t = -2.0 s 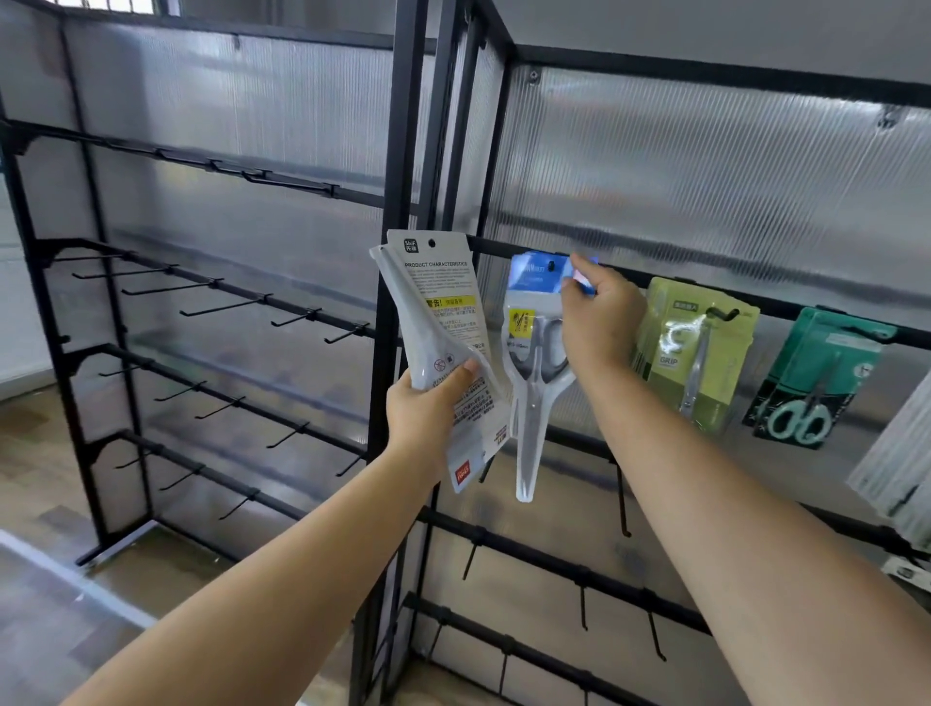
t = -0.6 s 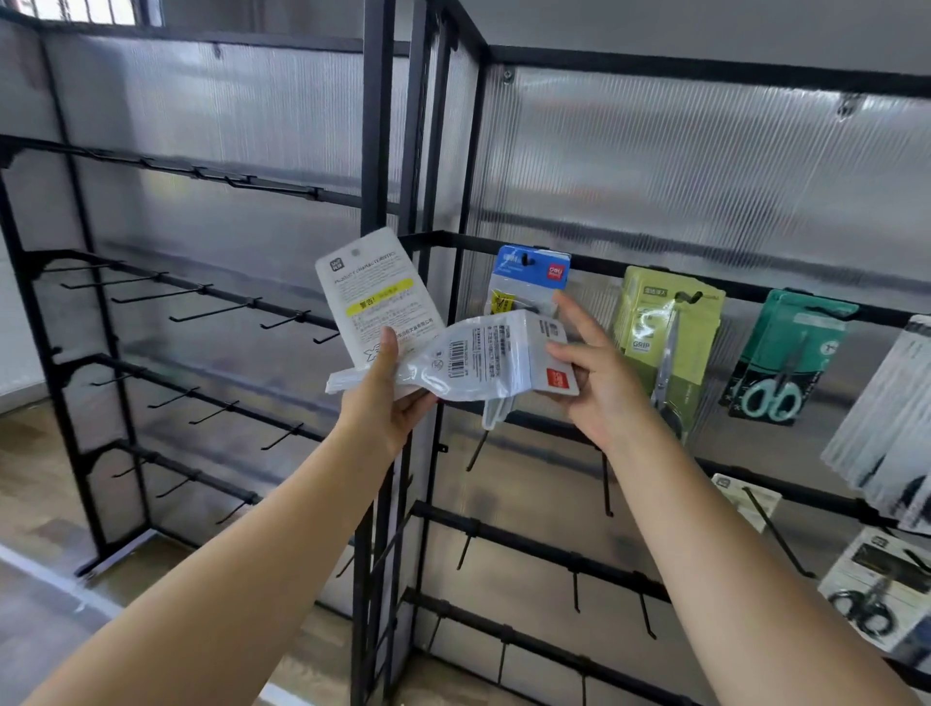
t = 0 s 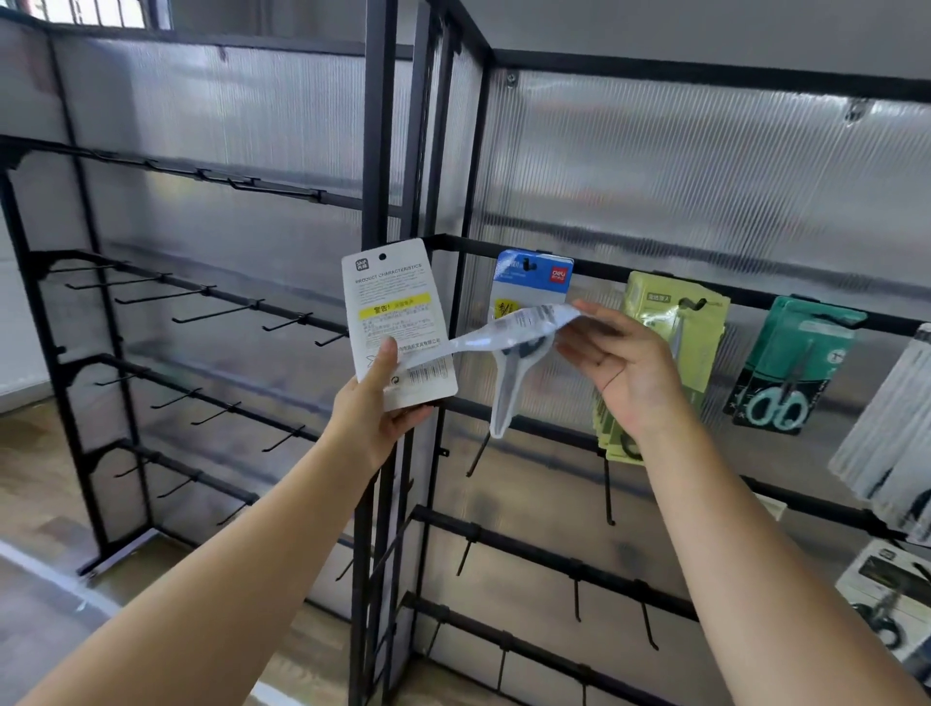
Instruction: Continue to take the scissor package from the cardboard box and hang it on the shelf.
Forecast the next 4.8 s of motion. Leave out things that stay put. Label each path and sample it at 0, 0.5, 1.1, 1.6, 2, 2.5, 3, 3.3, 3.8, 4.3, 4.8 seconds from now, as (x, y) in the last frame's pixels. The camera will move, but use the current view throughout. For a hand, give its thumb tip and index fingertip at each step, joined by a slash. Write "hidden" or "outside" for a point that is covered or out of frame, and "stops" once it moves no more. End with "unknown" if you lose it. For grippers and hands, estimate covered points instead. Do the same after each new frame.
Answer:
blue and white scissor pack: (502, 332) (579, 378) (516, 327) (521, 339) (516, 330) (516, 330) (516, 330) (516, 330) hidden hidden hidden
cream pack of small black scissors: (397, 323) (411, 333) (375, 320) (385, 323) (448, 350) (692, 386) (893, 585) outside outside outside outside
left hand: (392, 341)/(405, 348) (416, 362)/(408, 363) (384, 351)/(378, 348) (391, 356)/(384, 352) (430, 376)/(463, 392) (649, 444)/(670, 436) (739, 553)/(739, 546) (735, 622)/(728, 634) (816, 662)/(809, 677) (816, 602)/(804, 611) (800, 613)/(790, 622)
right hand: (585, 334)/(573, 308) (564, 302)/(570, 309) (546, 258)/(534, 240) (553, 264)/(537, 258) (509, 334)/(504, 324) (701, 390)/(714, 364) (902, 585)/(905, 549) outside outside outside outside

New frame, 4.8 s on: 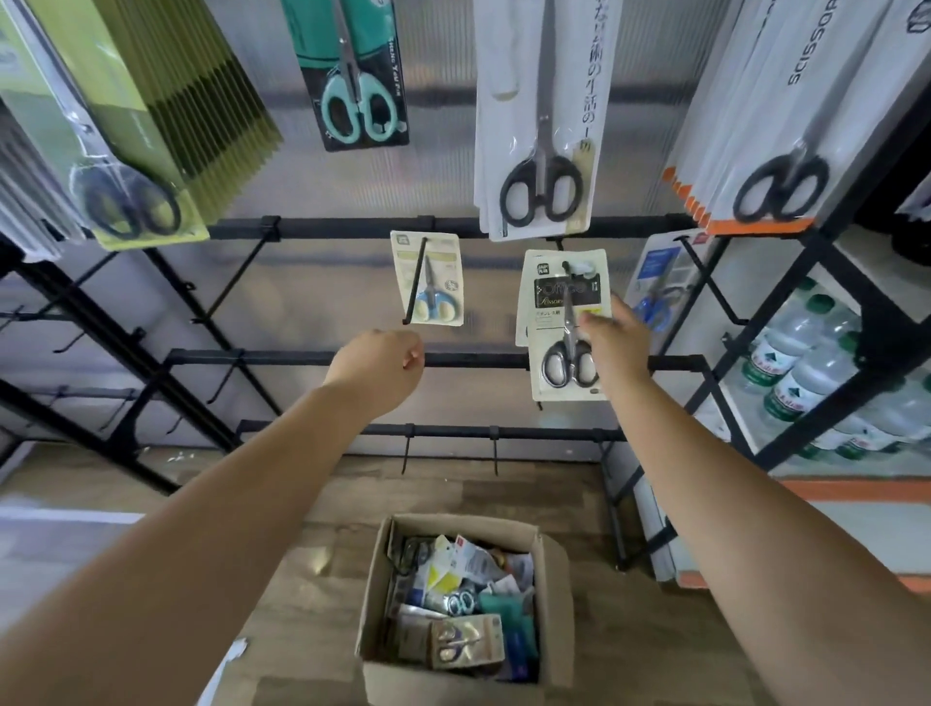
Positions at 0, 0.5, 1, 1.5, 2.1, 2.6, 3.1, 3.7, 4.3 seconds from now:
cream pack of small black scissors: (569, 325) (541, 281) stops
beige pack of purple-orange scissors: (467, 640) (467, 640) (467, 640) (467, 640) (467, 640) (457, 647) (479, 657) (462, 607) (430, 579)
white pack of black scissors: hidden hidden hidden hidden hidden hidden hidden (419, 640) (433, 613)
bunch of teal and blue scissor packs: (502, 611) (502, 611) (502, 611) (502, 611) (502, 611) (499, 618) (498, 620) (492, 620) (476, 587)
left hand: (410, 350)/(413, 360) (429, 373)/(429, 385) (403, 536)/(407, 530) (445, 595)/(444, 593) (462, 625)/(451, 615) (439, 650)/(436, 622) (458, 666)/(469, 628) (438, 629)/(442, 612) (429, 601)/(431, 587)
right hand: (583, 317)/(582, 294) (573, 319)/(595, 290) (509, 525)/(506, 516) (499, 578)/(509, 575) (477, 613)/(481, 590) (494, 616)/(495, 597) (494, 629)/(494, 600) (510, 594)/(513, 603) (498, 565)/(503, 574)

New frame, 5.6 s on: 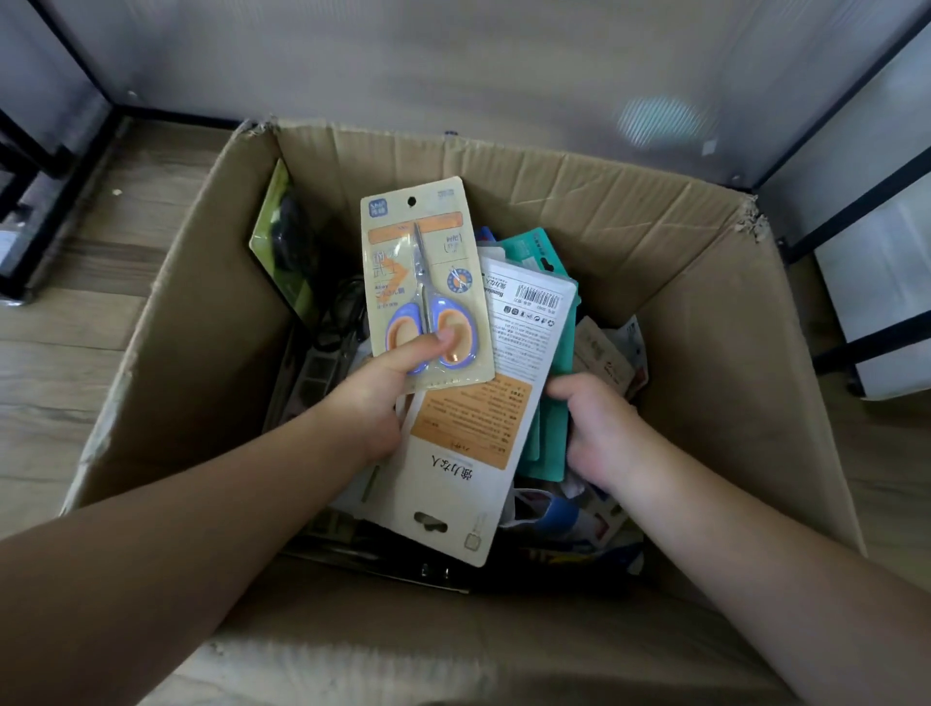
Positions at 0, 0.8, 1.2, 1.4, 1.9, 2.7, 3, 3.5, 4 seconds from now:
beige pack of purple-orange scissors: (426, 284) (477, 276) hidden hidden hidden hidden hidden hidden hidden
white pack of black scissors: (473, 412) (521, 414) hidden hidden hidden hidden hidden hidden hidden
bunch of teal and blue scissor packs: (550, 364) (601, 324) hidden hidden hidden hidden hidden hidden hidden
left hand: (461, 340)/(460, 328) (514, 342)/(478, 348) unknown
right hand: (523, 388)/(512, 393) (644, 264)/(539, 275) unknown

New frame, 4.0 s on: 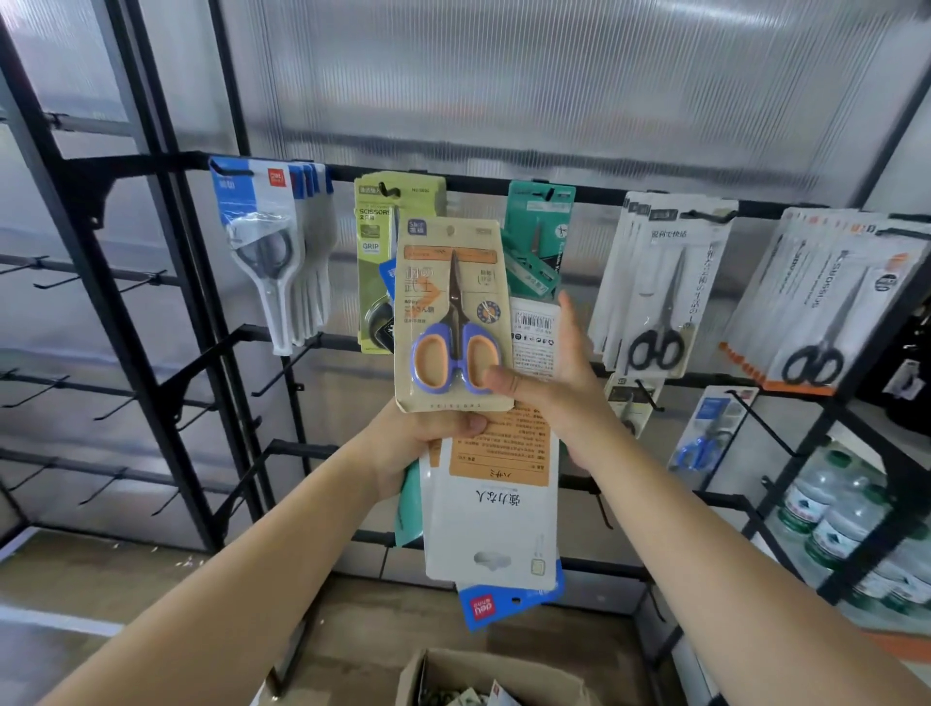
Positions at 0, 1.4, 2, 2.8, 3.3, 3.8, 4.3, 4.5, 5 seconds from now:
beige pack of purple-orange scissors: (454, 314) (721, 466) (638, 513) (552, 435) (548, 399) stops
white pack of black scissors: hidden (438, 434) (387, 499) (395, 466) (403, 452) (428, 435) (449, 452) (464, 445) (494, 438)
white pack of black scissors: (495, 444) (504, 476) (451, 535) (456, 495) (463, 484) (492, 475) (508, 472) (515, 470) (529, 464)
teal scissor pack: hidden (451, 548) (401, 617) (406, 557) (416, 543) (432, 531) (445, 525) (454, 525) (473, 520)
bunch of teal and blue scissor packs: (480, 400) (478, 413) (416, 475) (420, 447) (423, 439) (442, 421) (435, 419) (439, 419) (466, 424)
left hand: (482, 434)/(496, 403) (493, 474)/(495, 435) (436, 534)/(450, 501) (449, 497)/(450, 464) (450, 483)/(455, 455) (439, 423)/(458, 432) (449, 450)/(474, 453) (475, 443)/(484, 444) (495, 450)/(497, 442)
right hand: (478, 378)/(541, 291) (701, 496)/(695, 476) (621, 541)/(614, 524) (556, 467)/(567, 448) (521, 442)/(526, 441) (494, 475)/(506, 425) (508, 479)/(518, 425) (516, 479)/(530, 425) (527, 474)/(541, 427)

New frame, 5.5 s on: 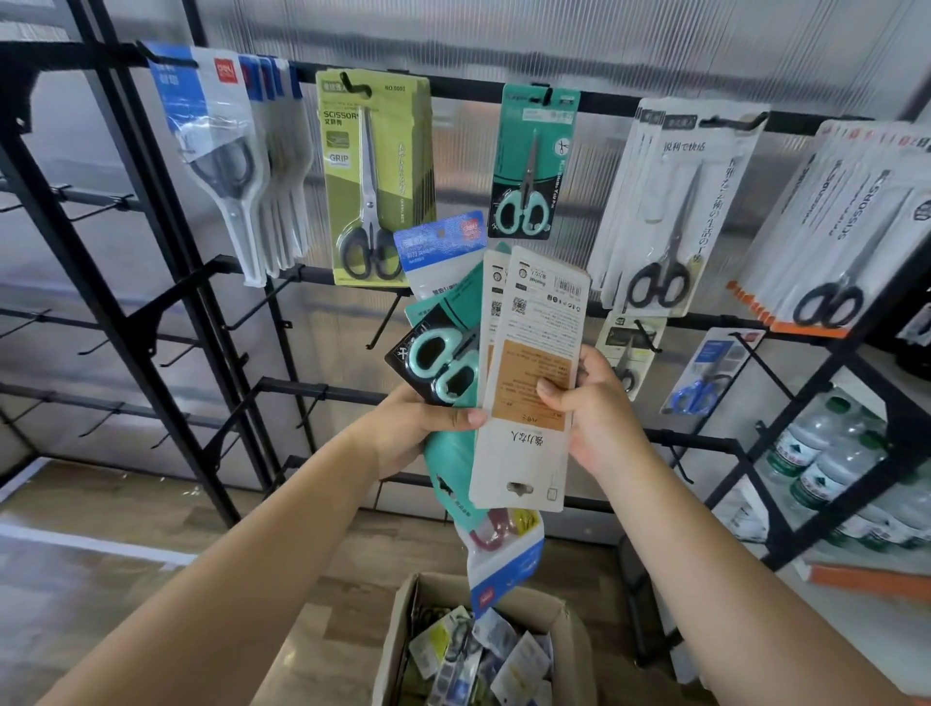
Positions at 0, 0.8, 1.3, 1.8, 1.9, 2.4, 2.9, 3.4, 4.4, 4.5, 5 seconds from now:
white pack of black scissors: (492, 357) (558, 341) (565, 252) (537, 331) (538, 343) (512, 346) (526, 340) (617, 333) (845, 213) (849, 213) (793, 179)
white pack of black scissors: (532, 381) (587, 362) (618, 274) (560, 368) (557, 382) (565, 313) (545, 330) (525, 347) (574, 300) (575, 302) (565, 302)
teal scissor pack: (455, 451) (476, 398) (471, 378) (473, 424) (453, 428) (437, 402) (461, 380) (489, 376) (506, 330) (506, 332) (494, 332)
bunch of teal and blue scissor packs: (444, 349) (436, 319) (421, 311) (442, 308) (438, 310) (423, 310) (429, 308) (462, 305) (479, 255) (480, 257) (465, 257)
left hand: (483, 422)/(500, 385) (462, 393)/(471, 365) (452, 380)/(462, 360) (470, 373)/(481, 366) (453, 370)/(472, 372) (462, 351)/(476, 348) (481, 355)/(486, 346) (520, 367)/(514, 350) (537, 319)/(530, 301) (537, 321)/(533, 305) (526, 323)/(520, 302)
right hand: (531, 394)/(542, 352) (582, 375)/(605, 336) (598, 305)/(609, 258) (539, 331)/(543, 314) (545, 348)/(538, 327) (550, 358)/(516, 328) (525, 347)/(550, 328) (601, 351)/(626, 329) (775, 264)/(818, 212) (777, 257)/(821, 204) (740, 261)/(779, 205)

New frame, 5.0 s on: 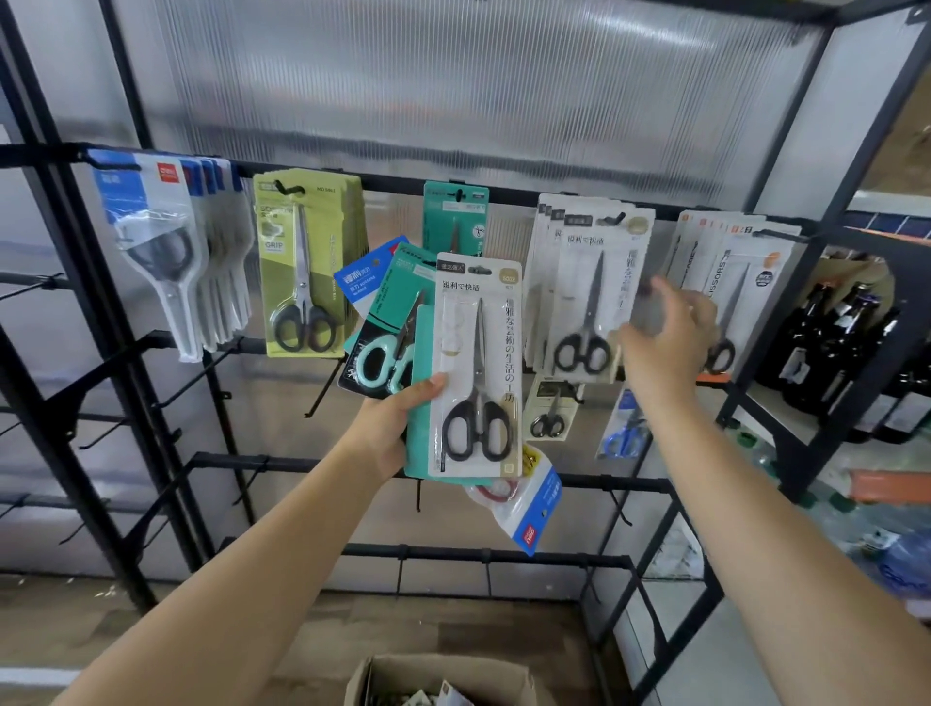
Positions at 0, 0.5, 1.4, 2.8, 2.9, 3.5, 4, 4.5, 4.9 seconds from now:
white pack of black scissors: (477, 367) (523, 353) (626, 311) (588, 279) stops
teal scissor pack: (420, 396) (441, 389) (472, 390) (517, 369) (526, 374) (487, 391) (487, 368) (465, 249) (451, 245)
bunch of teal and blue scissor packs: (390, 330) (383, 325) (414, 320) (436, 332) (434, 334) (427, 364) (407, 361) (372, 319) (354, 311)
left hand: (447, 386)/(444, 367) (435, 374)/(443, 367) (466, 375)/(466, 375) (453, 364)/(459, 351) (448, 364)/(454, 354) (447, 391)/(458, 385) (431, 377)/(434, 372) (385, 339)/(383, 331) (366, 326)/(364, 320)
right hand: (622, 325)/(646, 280) (545, 373)/(543, 372) (655, 324)/(678, 291) (530, 368)/(533, 366) (537, 370)/(540, 366) (518, 385)/(499, 389) (509, 379)/(493, 344) (490, 249)/(477, 218) (475, 240)/(477, 211)

